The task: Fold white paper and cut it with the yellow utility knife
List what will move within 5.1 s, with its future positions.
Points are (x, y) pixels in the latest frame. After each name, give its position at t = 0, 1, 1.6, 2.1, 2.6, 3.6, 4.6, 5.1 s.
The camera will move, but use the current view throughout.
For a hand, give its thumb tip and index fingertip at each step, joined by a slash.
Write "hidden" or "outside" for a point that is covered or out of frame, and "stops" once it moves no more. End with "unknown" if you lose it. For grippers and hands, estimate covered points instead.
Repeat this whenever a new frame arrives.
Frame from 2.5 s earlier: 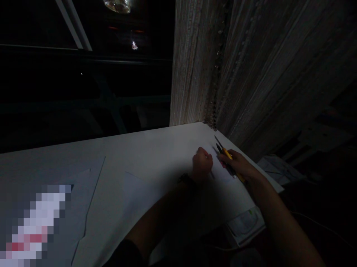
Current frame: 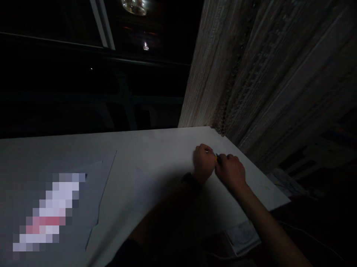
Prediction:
yellow utility knife: (216, 158) (241, 234) (241, 234) (241, 234) (241, 234) (241, 234) (225, 181) (220, 185)
folded white paper triangle: (150, 188) (150, 197) (153, 193) (156, 186) (167, 183) (150, 207) (138, 221) (138, 221)
left hand: (207, 155)/(211, 152) (151, 179)/(149, 178) (146, 176)/(144, 179) (144, 173)/(142, 176) (146, 178)/(145, 181) (178, 209)/(182, 190) (158, 194)/(155, 175) (159, 196)/(154, 176)
right hand: (216, 162)/(221, 159) (161, 194)/(167, 186) (186, 172)/(191, 174) (174, 167)/(179, 167) (185, 155)/(187, 157) (196, 176)/(198, 166) (216, 165)/(225, 163) (213, 165)/(223, 166)

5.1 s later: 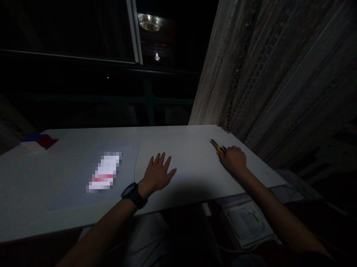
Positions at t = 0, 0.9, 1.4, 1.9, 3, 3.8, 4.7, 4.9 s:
yellow utility knife: (222, 151) (193, 168) (194, 154) (180, 145) (175, 150) (192, 158) (214, 171) (214, 172)
left hand: (175, 171)/(170, 158) (175, 174)/(175, 159) (174, 174)/(169, 158) (174, 174)/(167, 156) (164, 167)/(163, 155) (174, 166)/(173, 155) (181, 176)/(185, 168) (183, 176)/(188, 168)
right hand: (219, 152)/(228, 153) (185, 176)/(193, 167) (184, 155)/(188, 160) (179, 133)/(178, 141) (174, 155)/(173, 151) (186, 166)/(184, 161) (205, 182)/(202, 176) (208, 183)/(205, 176)

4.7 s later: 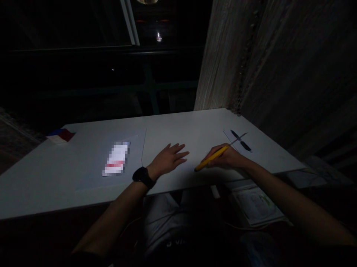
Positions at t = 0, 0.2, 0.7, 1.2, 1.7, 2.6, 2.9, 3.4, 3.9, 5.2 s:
yellow utility knife: (216, 155) (217, 156) (209, 144) (187, 143) (184, 143) (199, 143) (200, 144) (205, 141) (218, 156) (214, 156)
folded white paper triangle: (184, 165) (184, 165) (184, 165) (184, 165) (184, 165) (184, 165) (184, 165) (175, 165) (178, 162) (178, 162)
left hand: (186, 162)/(190, 154) (187, 162)/(193, 153) (184, 155)/(187, 146) (176, 153)/(179, 145) (174, 159)/(176, 147) (171, 154)/(176, 148) (167, 159)/(172, 153) (180, 166)/(187, 158) (182, 172)/(190, 161) (182, 169)/(189, 160)
right hand: (209, 166)/(206, 160) (212, 167)/(209, 161) (204, 140)/(198, 135) (183, 150)/(184, 147) (181, 152)/(180, 150) (198, 151)/(194, 146) (199, 151)/(195, 148) (202, 146)/(199, 142) (219, 160)/(206, 158) (217, 159)/(203, 158)

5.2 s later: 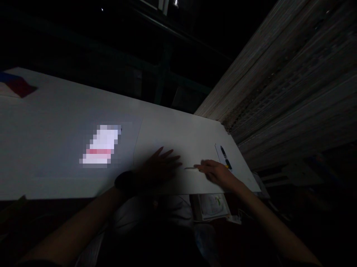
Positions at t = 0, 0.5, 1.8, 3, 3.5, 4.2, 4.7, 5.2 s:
yellow utility knife: (205, 168) (202, 168) (194, 170) (192, 169) (192, 169) (195, 168) (197, 167) (199, 167)
left hand: (175, 174)/(182, 166) (174, 175)/(181, 162) (170, 164)/(176, 156) (170, 164)/(176, 156) (171, 163)/(176, 156) (171, 166)/(178, 162) stops
right hand: (207, 171)/(195, 167) (202, 172)/(191, 167) (194, 172)/(185, 167) (192, 174)/(184, 169) (192, 174)/(183, 168) (195, 172)/(184, 168) (197, 172)/(183, 167) (201, 172)/(186, 167)

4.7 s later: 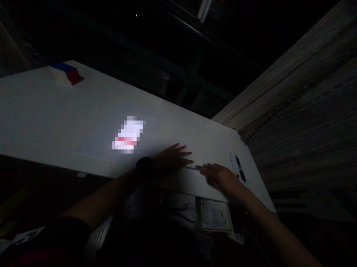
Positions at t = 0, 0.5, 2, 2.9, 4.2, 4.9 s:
yellow utility knife: (211, 171) (213, 171) (222, 174) (226, 173) (252, 164) (244, 166)
left hand: (184, 166)/(193, 163) (184, 166)/(192, 163) (183, 166)/(192, 163) (182, 166)/(192, 163) (188, 163)/(187, 153) (185, 164)/(183, 153)
right hand: (211, 176)/(197, 168) (214, 177)/(199, 168) (221, 178)/(207, 170) (224, 178)/(211, 171) (247, 163)/(249, 165) (242, 161)/(242, 164)

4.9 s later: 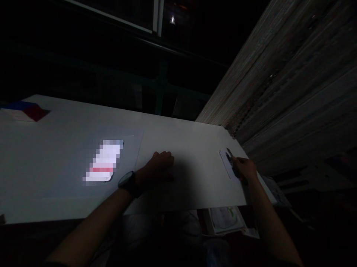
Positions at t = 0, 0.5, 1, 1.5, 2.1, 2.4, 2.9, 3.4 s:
folded white paper triangle: hidden hidden hidden (178, 157) (174, 152) (175, 146) (171, 145) (173, 146)
left hand: (174, 177)/(170, 166) (173, 175)/(173, 166) (171, 168)/(170, 165) (178, 154)/(174, 157) (175, 145)/(171, 148) (176, 149)/(171, 148) (174, 147)/(170, 146) (176, 155)/(173, 148)
right hand: (233, 158)/(234, 160) (191, 170)/(190, 162) (181, 170)/(181, 169) (179, 152)/(182, 155) (176, 151)/(179, 155) (178, 150)/(179, 155) (181, 151)/(181, 155) (177, 151)/(179, 156)

